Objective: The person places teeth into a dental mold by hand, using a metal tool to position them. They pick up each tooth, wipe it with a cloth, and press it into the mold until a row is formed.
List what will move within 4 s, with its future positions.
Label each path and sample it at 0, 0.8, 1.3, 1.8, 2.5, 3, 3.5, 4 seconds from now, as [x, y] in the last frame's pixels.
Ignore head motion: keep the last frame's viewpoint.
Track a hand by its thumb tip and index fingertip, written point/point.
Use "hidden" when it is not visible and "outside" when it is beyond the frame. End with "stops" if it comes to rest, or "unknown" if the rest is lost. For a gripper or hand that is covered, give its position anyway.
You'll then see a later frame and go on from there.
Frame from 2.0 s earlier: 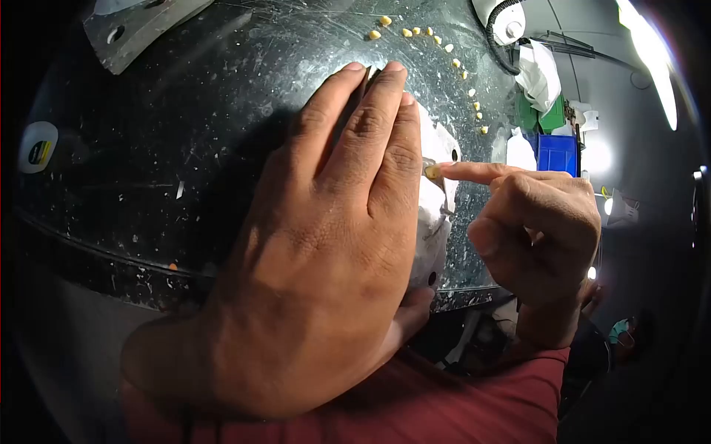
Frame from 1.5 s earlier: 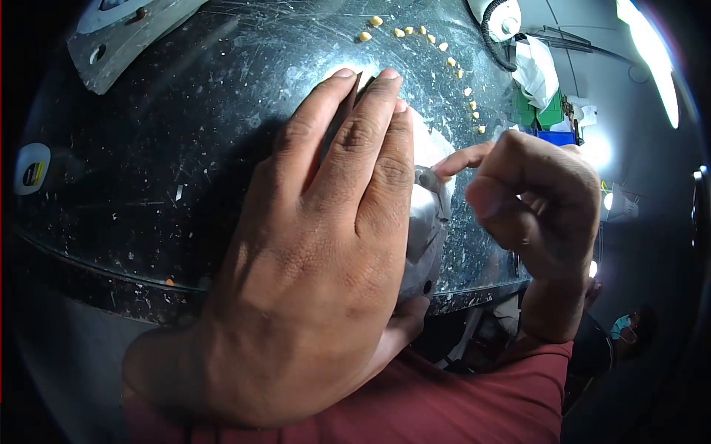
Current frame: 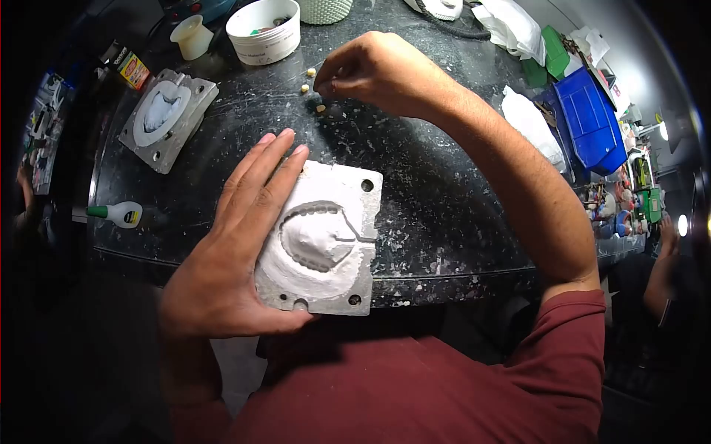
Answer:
metal flask with white plaster dental mold: [319, 238] [309, 240] [303, 233] [308, 233] [284, 235] [299, 237] stops
small yellowish artificial tooth: [321, 108] [317, 116] [322, 113] [339, 187] [331, 199] [335, 202] stops
left hand: [301, 307]/[306, 156] [303, 311]/[298, 157] [298, 318]/[261, 154] [306, 294]/[248, 164] [299, 310]/[247, 163] [305, 304]/[245, 155] [306, 301]/[249, 156] [298, 295]/[244, 161]
right hand: [327, 89]/[320, 82] [323, 115]/[319, 106] [328, 109]/[327, 99] [357, 191]/[339, 174] [345, 206]/[328, 188] [350, 195]/[311, 153] [346, 195]/[321, 154] [336, 205]/[325, 154]

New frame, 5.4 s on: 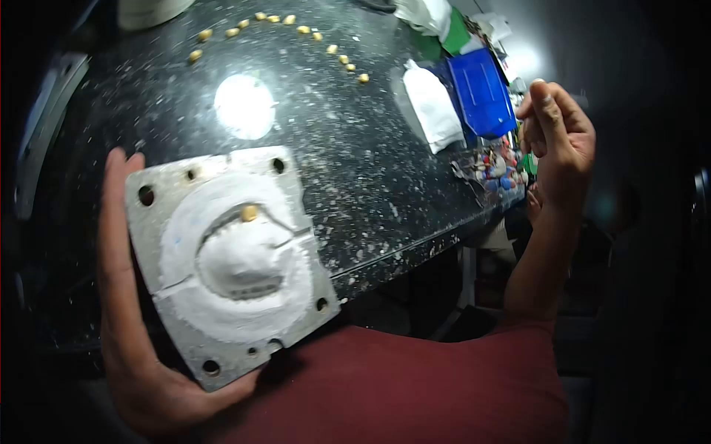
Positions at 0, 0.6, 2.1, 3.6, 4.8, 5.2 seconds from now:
metal flask with white plaster dental mold: [235, 262] [258, 251] [219, 261] [234, 248] [234, 243] [257, 242]
small yellowish artificial tooth: [249, 212] [263, 204] [237, 216] [265, 208] [256, 204] [265, 203]
slim metal dental carving tool: hidden [462, 133] [311, 199] [305, 145] [435, 162] [426, 207]
left hand: [239, 351]/[112, 166] [308, 352]/[114, 142] [241, 345]/[128, 154] [217, 284]/[149, 150] [223, 289]/[127, 139] [234, 198]/[188, 76]
right hand: [532, 97]/[515, 101] [456, 117]/[457, 117] [548, 111]/[468, 238] [277, 212]/[244, 138] [550, 161]/[461, 141] [416, 259]/[394, 199]

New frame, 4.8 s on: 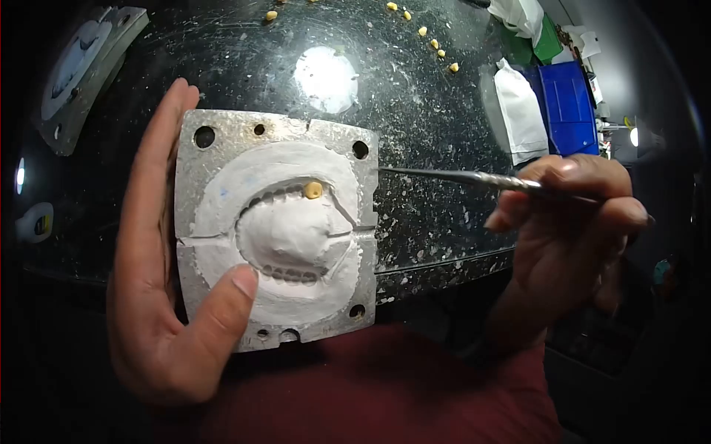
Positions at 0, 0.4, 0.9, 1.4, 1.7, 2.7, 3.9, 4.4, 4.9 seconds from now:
metal flask with white plaster dental mold: [280, 228] [307, 231] [298, 241] [296, 249] [295, 248] [250, 226] [296, 243] stops
small yellowish artificial tooth: [313, 190] [324, 190] [319, 188] [321, 193] [321, 197] [310, 195] [330, 207] [326, 227] [338, 251]
slim metal dental carving tool: [522, 185] [506, 236] [487, 252] [499, 287] [540, 325] [357, 116] [479, 389] [512, 374] [563, 244]
left hand: [253, 280]/[182, 99] [286, 181]/[253, 41] [301, 195]/[314, 124] [296, 193]/[306, 130] [298, 190]/[310, 125] [275, 334]/[177, 122] [263, 291]/[125, 125] [299, 323]/[209, 209] [312, 318]/[218, 203]
right hand: [640, 219]/[554, 167] [476, 296]/[470, 219] [456, 279]/[438, 218] [397, 262]/[427, 234] [469, 291]/[480, 237] [317, 214]/[353, 157] [520, 432]/[470, 435] [503, 427]/[481, 422] [572, 265]/[561, 231]

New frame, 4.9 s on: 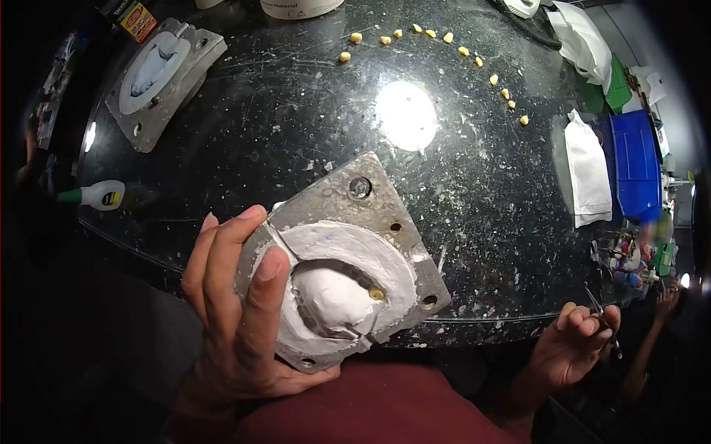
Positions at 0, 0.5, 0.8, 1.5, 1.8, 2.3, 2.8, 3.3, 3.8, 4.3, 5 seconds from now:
metal flask with white plaster dental mold: [342, 280] [324, 249] outside [433, 218] [405, 230] [379, 221] [371, 220] [364, 213] [370, 215] [371, 234] [364, 220]
small yellowish artificial tooth: [377, 293] [403, 272] [420, 258] [460, 222] [439, 220] [419, 188] [402, 174] [403, 173] [403, 171] [415, 198] [398, 174]
small yellowish artificial tooth: [523, 120] [523, 120] [523, 120] [523, 120] [523, 120] [567, 191] [555, 224] [542, 252] [529, 277] [504, 283] [539, 273]
slim metal dental carving tool: [603, 320] [623, 351] [615, 356] [593, 238] [592, 240] [591, 244] [590, 249] [590, 249] [590, 249] [590, 249] hidden
left hand: [343, 344]/[273, 238] [303, 292]/[355, 327] unknown
right hand: [607, 343]/[605, 306] [621, 344]/[618, 318] [611, 345]/[607, 322] [584, 237]/[586, 220] [563, 156]/[562, 139] [574, 202]/[575, 189] outside outside [538, 288]/[538, 277] [511, 292]/[514, 283] [546, 282]/[545, 273]

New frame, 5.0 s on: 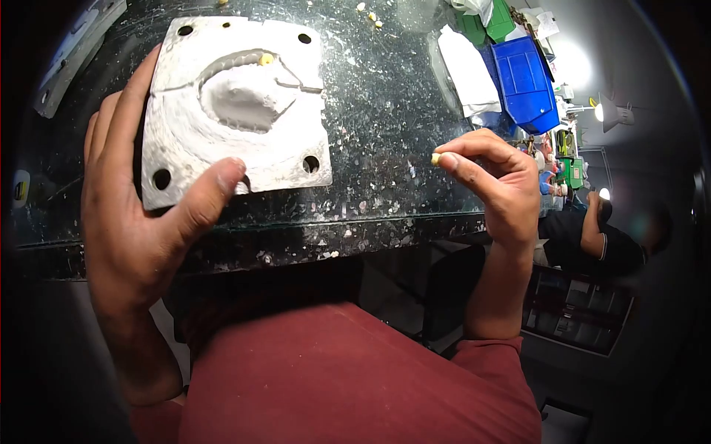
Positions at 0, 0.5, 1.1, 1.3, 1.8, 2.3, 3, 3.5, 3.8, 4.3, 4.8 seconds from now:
metal flask with white plaster dental mold: [238, 107] [249, 112] [258, 109] [259, 109] [261, 110] [283, 118] [253, 108] [242, 123] stops
small yellowish artificial tooth: [267, 59] [265, 59] hidden hidden hidden hidden [279, 62] stops
small yellowish artificial tooth: [435, 159] [283, 65] [268, 66] [269, 68] [268, 68] [281, 74] [265, 62] stops
small yellowish artificial tooth: [372, 17] [372, 17] [372, 17] [372, 17] [372, 17] [372, 17] [372, 17] [373, 29] [413, 23] [470, 60] outside
left hand: [227, 171]/[166, 54] [235, 189]/[155, 43] [233, 199]/[159, 44] [233, 199]/[159, 44] [228, 198]/[157, 46] [220, 189]/[161, 60] [222, 190]/[168, 33] [192, 159]/[136, 30] [91, 211]/[104, 201] [538, 74]/[514, 62] outside
right hand: [444, 159]/[440, 150] [295, 66]/[291, 49] [271, 62]/[266, 45] [272, 59]/[274, 43] [262, 62]/[268, 44] [266, 66]/[264, 15] outside/[434, 18] [382, 27]/[385, 23] [433, 29]/[430, 18] [516, 95]/[550, 85] [483, 59]/[490, 59]

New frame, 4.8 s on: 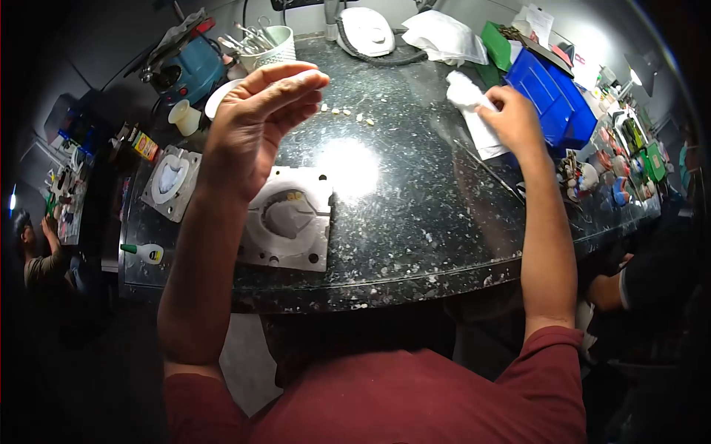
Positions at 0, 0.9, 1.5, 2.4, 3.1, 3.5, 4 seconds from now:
small yellowish artificial tooth: [327, 81] [387, 100] [358, 92] [356, 104] [375, 103] [375, 108] [370, 113]
white wiping cloth: [475, 114] [395, 83] [363, 87] [371, 92] [385, 101] [383, 104] [380, 110]
left hand: [294, 79]/[308, 69] [366, 90]/[385, 93] [338, 88]/[353, 94] [330, 97]/[354, 97] [363, 103]/[373, 102] [365, 107]/[371, 107] [355, 111]/[368, 114]
right hand: [477, 105]/[485, 101] [399, 108]/[408, 95] [372, 102]/[371, 83] [372, 119]/[374, 94] [387, 113]/[391, 95] [384, 119]/[390, 104] [382, 122]/[382, 106]

